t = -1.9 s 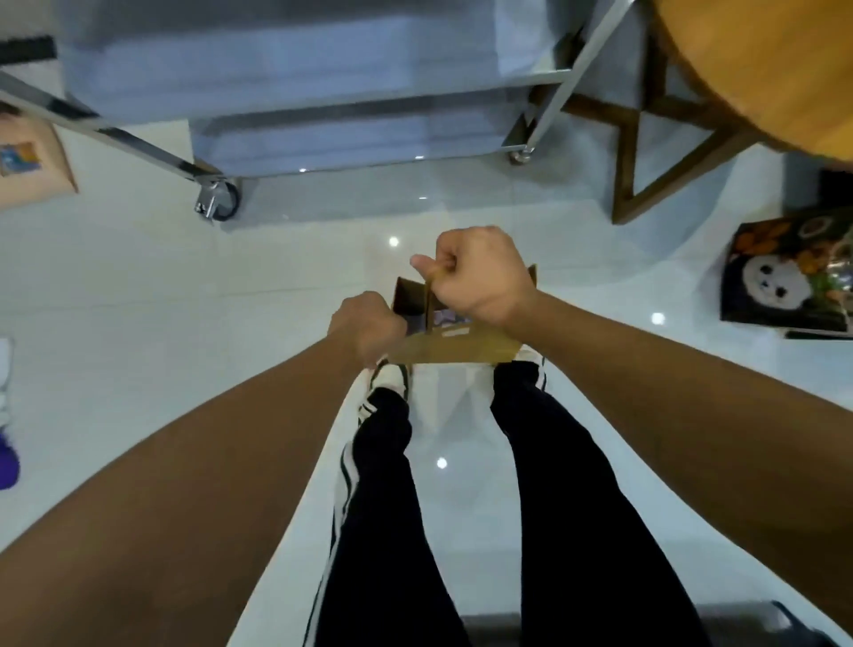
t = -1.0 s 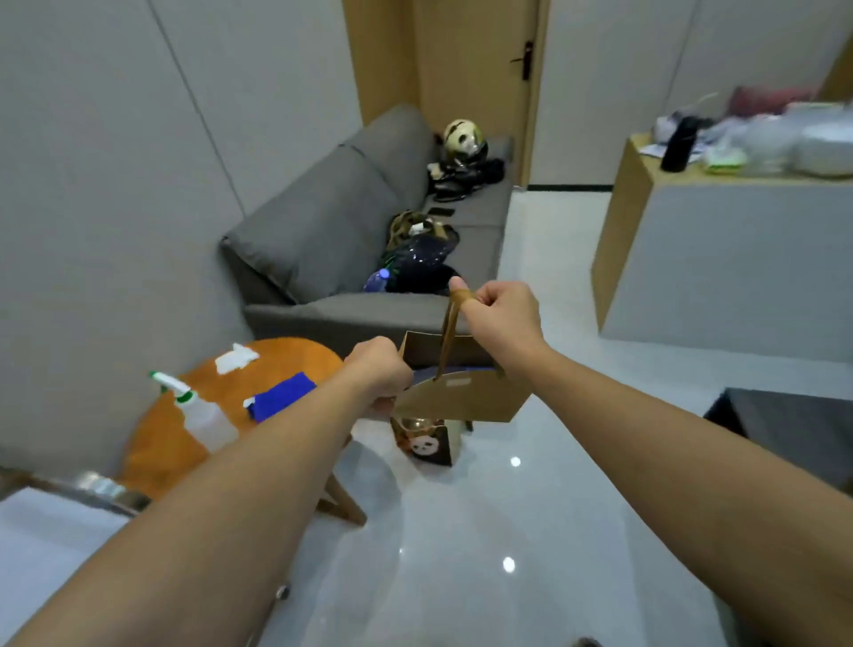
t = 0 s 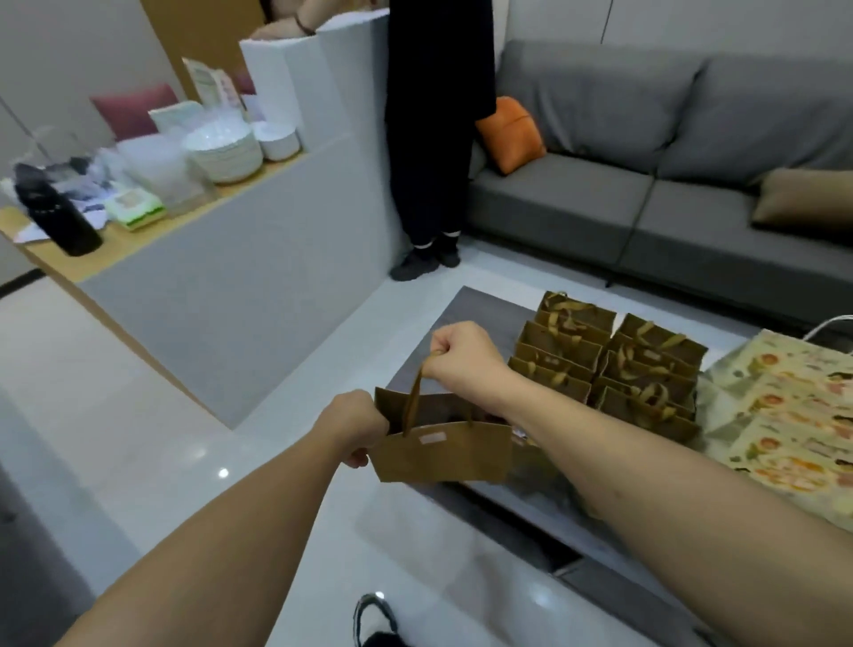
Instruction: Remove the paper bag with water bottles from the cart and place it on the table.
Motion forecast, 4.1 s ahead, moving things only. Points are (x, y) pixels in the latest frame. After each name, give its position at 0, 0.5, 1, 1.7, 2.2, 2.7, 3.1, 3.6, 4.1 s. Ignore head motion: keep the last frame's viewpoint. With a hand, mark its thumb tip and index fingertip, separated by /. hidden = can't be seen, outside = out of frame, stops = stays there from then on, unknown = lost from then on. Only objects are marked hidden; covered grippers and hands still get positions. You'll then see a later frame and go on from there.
brown paper bag with water bottle: (440, 444) (423, 342) (459, 283) (486, 280) (486, 275) (486, 275) hidden hidden hidden
left hand: (373, 428)/(373, 433) (375, 312)/(375, 317) (430, 279)/(428, 285) (440, 273)/(440, 276) (492, 240)/(497, 240) (622, 431)/(657, 427) outside unknown
right hand: (437, 370)/(443, 367) (427, 281)/(428, 280) (473, 263)/(472, 263) (484, 284)/(495, 271) (507, 293)/(533, 272) (627, 544)/(709, 553) unknown

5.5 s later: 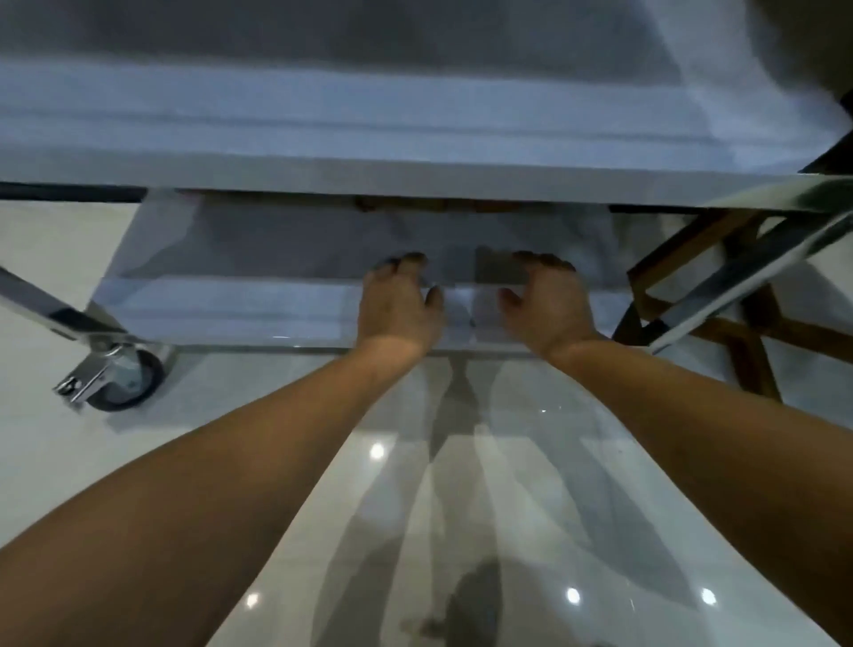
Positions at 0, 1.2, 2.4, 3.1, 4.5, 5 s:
brown paper bag with water bottle: hidden (520, 185) (544, 237) (523, 266) hidden hidden
left hand: (434, 286)/(422, 262) (447, 265)/(436, 254) (449, 258)/(456, 256) (428, 290)/(445, 292) unknown
right hand: (506, 287)/(508, 271) (537, 183)/(536, 165) (488, 347)/(493, 356) (498, 340)/(505, 343) unknown

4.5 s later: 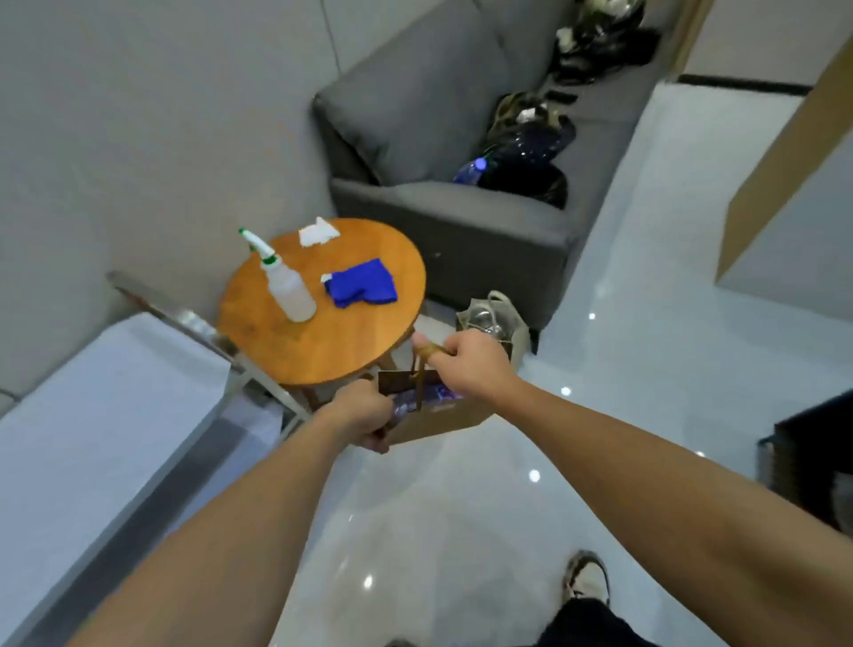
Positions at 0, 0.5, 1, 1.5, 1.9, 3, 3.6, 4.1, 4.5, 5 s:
brown paper bag with water bottle: (433, 407) (839, 336) outside outside outside outside hidden hidden hidden hidden
left hand: (390, 417)/(390, 420) (759, 285)/(756, 296) outside outside outside outside (699, 291)/(679, 288) (471, 456)/(435, 454) (296, 523)/(262, 530) (238, 580)/(213, 589)
right hand: (413, 333)/(439, 376) outside outside outside outside outside (740, 297)/(725, 266) (517, 418)/(480, 383) (361, 446)/(334, 419) (294, 500)/(277, 474)

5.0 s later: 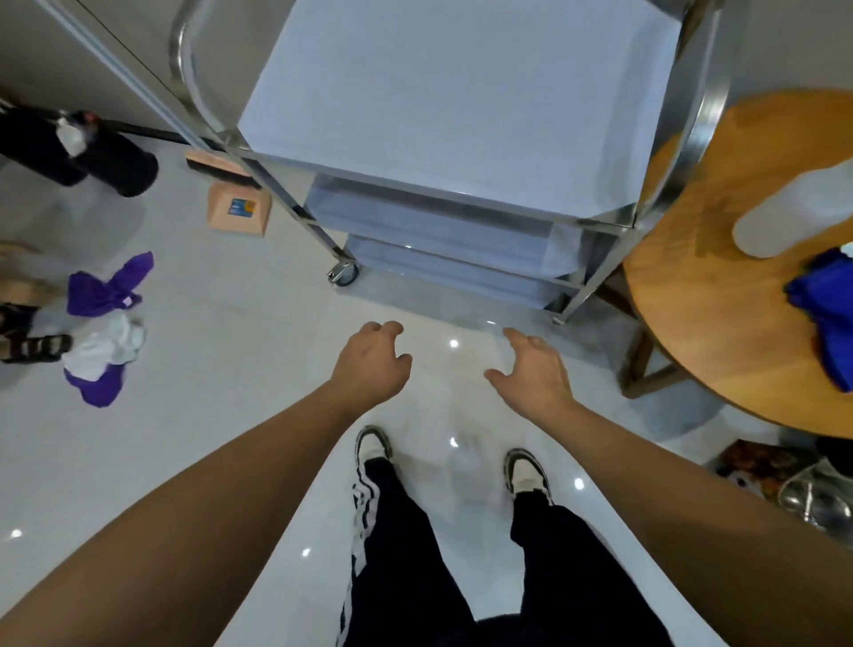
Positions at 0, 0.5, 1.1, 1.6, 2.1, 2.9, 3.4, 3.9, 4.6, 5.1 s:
brown paper bag with water bottle: hidden hidden (455, 226) (453, 222) (448, 242) (445, 265) (448, 276) (391, 336) outside outside
left hand: (403, 355)/(393, 327) (366, 345)/(362, 332) (424, 285)/(419, 275) (438, 256)/(431, 244) (431, 245)/(419, 233) (432, 263)/(431, 257) (428, 272)/(427, 273) (378, 336)/(378, 338) outside outside
right hand: (487, 370)/(509, 331) (440, 333)/(461, 311) (457, 274)/(467, 253) (468, 227)/(479, 197) (473, 241)/(475, 238) (460, 262)/(460, 253) (442, 274)/(435, 262) (391, 301)/(393, 296) outside outside

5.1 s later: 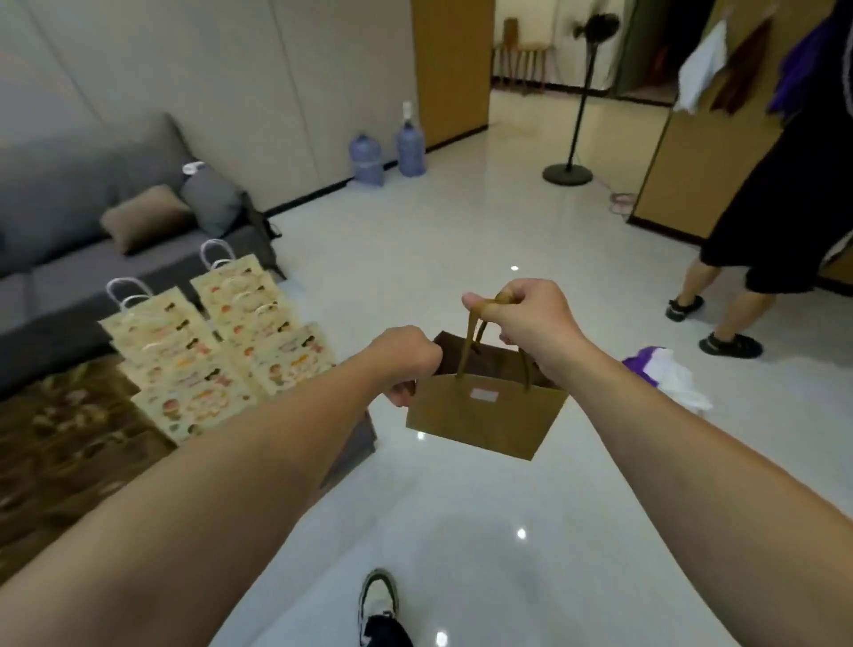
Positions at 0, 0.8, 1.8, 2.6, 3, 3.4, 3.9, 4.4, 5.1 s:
brown paper bag with water bottle: (482, 400) outside outside outside outside hidden hidden hidden hidden
left hand: (426, 354)/(426, 374) outside outside outside outside outside outside outside outside
right hand: (465, 291)/(492, 321) outside outside outside outside outside outside outside outside

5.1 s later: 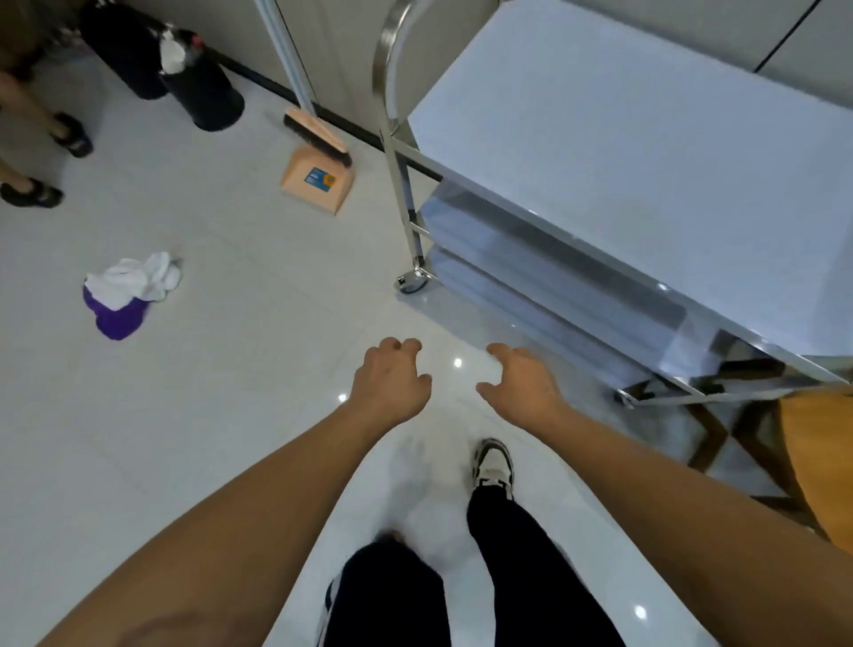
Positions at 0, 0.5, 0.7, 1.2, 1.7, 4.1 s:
brown paper bag with water bottle: hidden hidden (483, 249) (483, 249) (484, 245) (479, 287)
left hand: (424, 371)/(414, 340) (436, 327)/(434, 311) (449, 304)/(451, 291) (470, 278)/(470, 268) (471, 277)/(471, 264) (466, 267)/(467, 264)
right hand: (479, 383)/(492, 344) (458, 319)/(466, 302) (467, 291)/(475, 276) (499, 266)/(512, 243) (507, 244)/(521, 216) (487, 281)/(489, 280)

